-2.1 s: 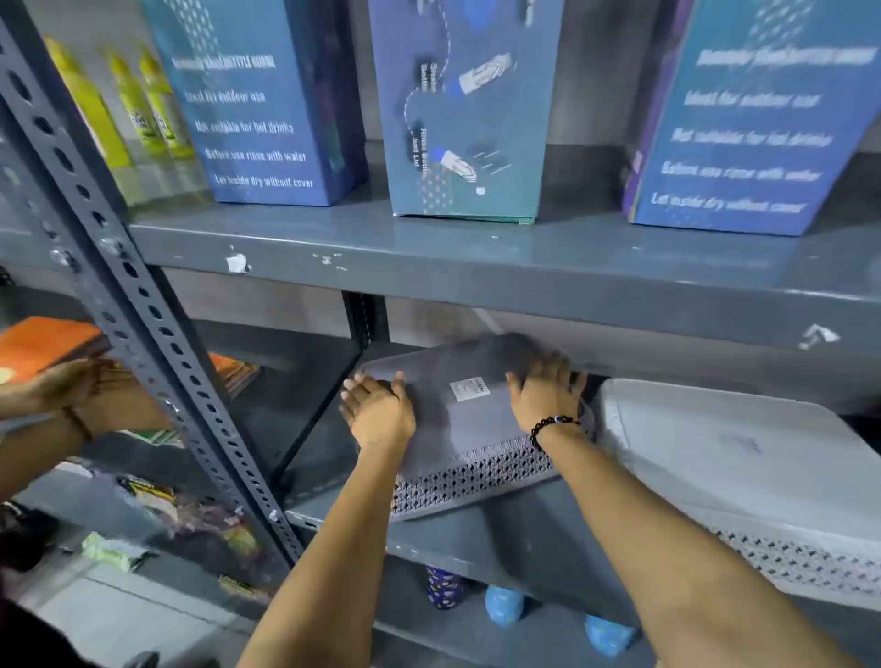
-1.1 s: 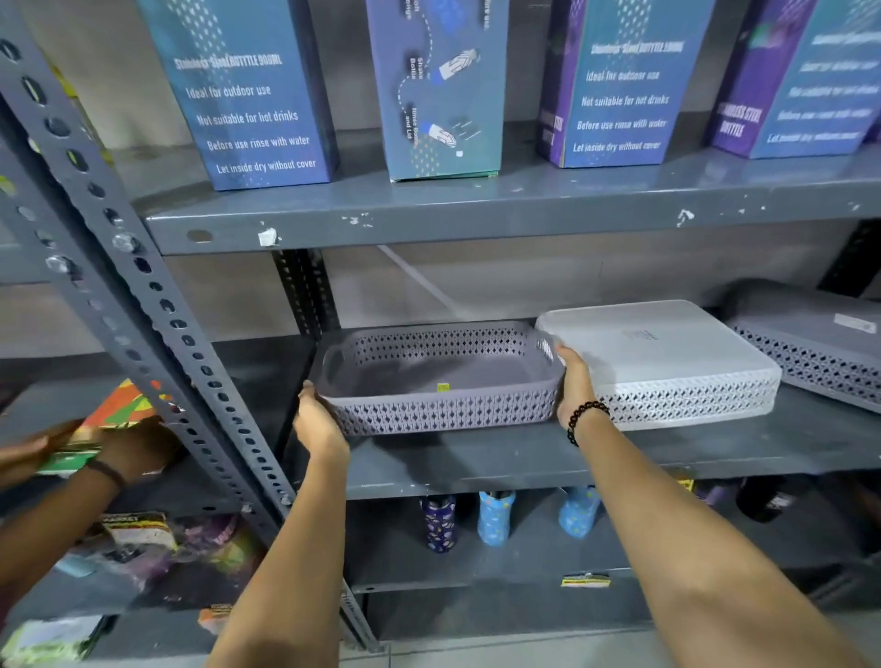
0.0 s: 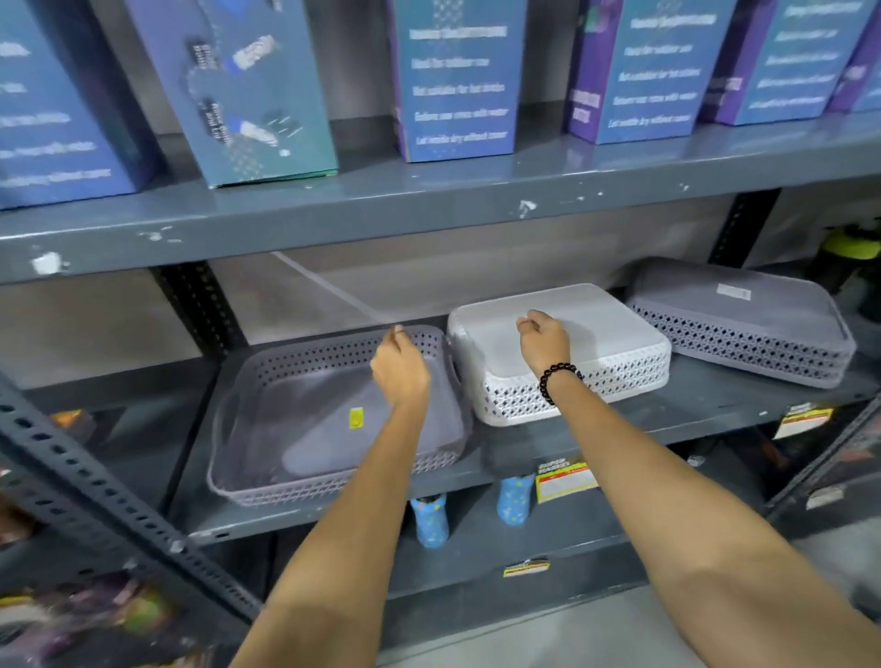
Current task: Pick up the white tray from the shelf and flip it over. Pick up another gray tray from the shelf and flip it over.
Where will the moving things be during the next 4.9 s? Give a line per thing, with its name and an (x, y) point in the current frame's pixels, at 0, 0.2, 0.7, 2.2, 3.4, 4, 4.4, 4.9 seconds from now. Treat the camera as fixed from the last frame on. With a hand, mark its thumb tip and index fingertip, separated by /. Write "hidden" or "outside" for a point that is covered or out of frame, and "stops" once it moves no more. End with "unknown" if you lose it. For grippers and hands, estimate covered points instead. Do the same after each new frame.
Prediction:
white perforated plastic tray: (562, 350) (552, 354) (549, 355) (573, 366) stops
gray perforated plastic tray: (741, 318) (741, 318) (741, 318) (741, 318) (721, 322) (753, 273) (769, 284) (743, 330)
left hand: (400, 328)/(413, 341) (476, 311)/(476, 323) (480, 313)/(459, 338) (492, 400)/(484, 385) (680, 262)/(642, 284) (655, 268)/(669, 276) (677, 262)/(690, 289) (677, 322)/(657, 320)
right hand: (529, 318)/(534, 312) (598, 304)/(605, 298) (614, 301)/(623, 313) (675, 350)/(669, 361) (810, 292)/(802, 297) outside outside outside

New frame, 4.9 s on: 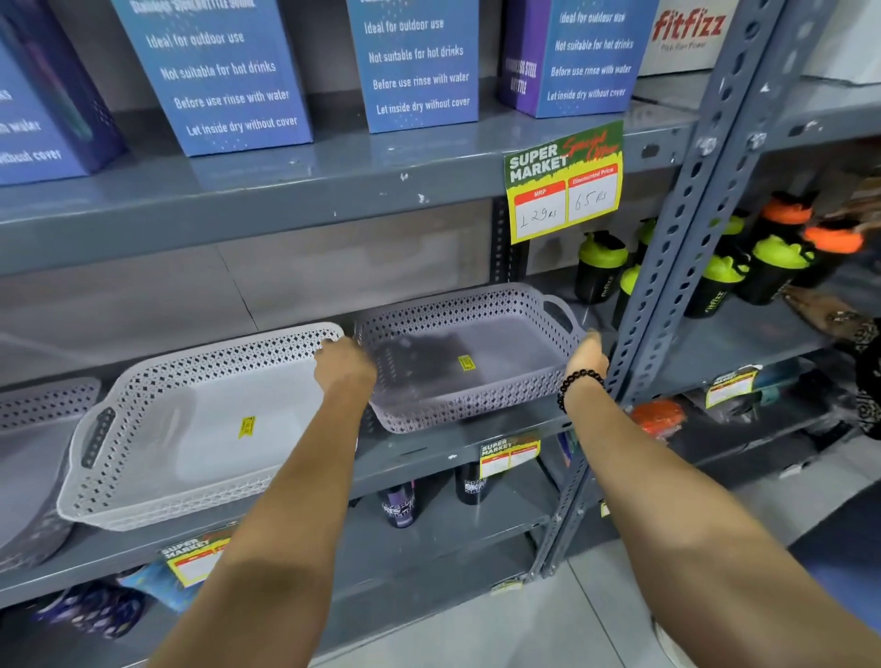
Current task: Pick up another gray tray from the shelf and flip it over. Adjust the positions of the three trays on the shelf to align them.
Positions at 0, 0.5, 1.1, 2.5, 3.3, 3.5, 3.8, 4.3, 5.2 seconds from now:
left hand: (355, 361)/(347, 357) (358, 386)/(354, 367) (189, 377)/(156, 382) (72, 423)/(83, 408) (89, 437)/(90, 401) (86, 422)/(91, 399) (83, 424)/(92, 398) (85, 420)/(96, 389) (75, 436)/(90, 403)
right hand: (593, 337)/(586, 352) (569, 349)/(579, 357) (403, 339)/(418, 326) (351, 376)/(351, 339) (353, 390)/(348, 340) (353, 389)/(346, 340) (353, 388)/(346, 339) (351, 378)/(346, 331) (357, 391)/(349, 343)

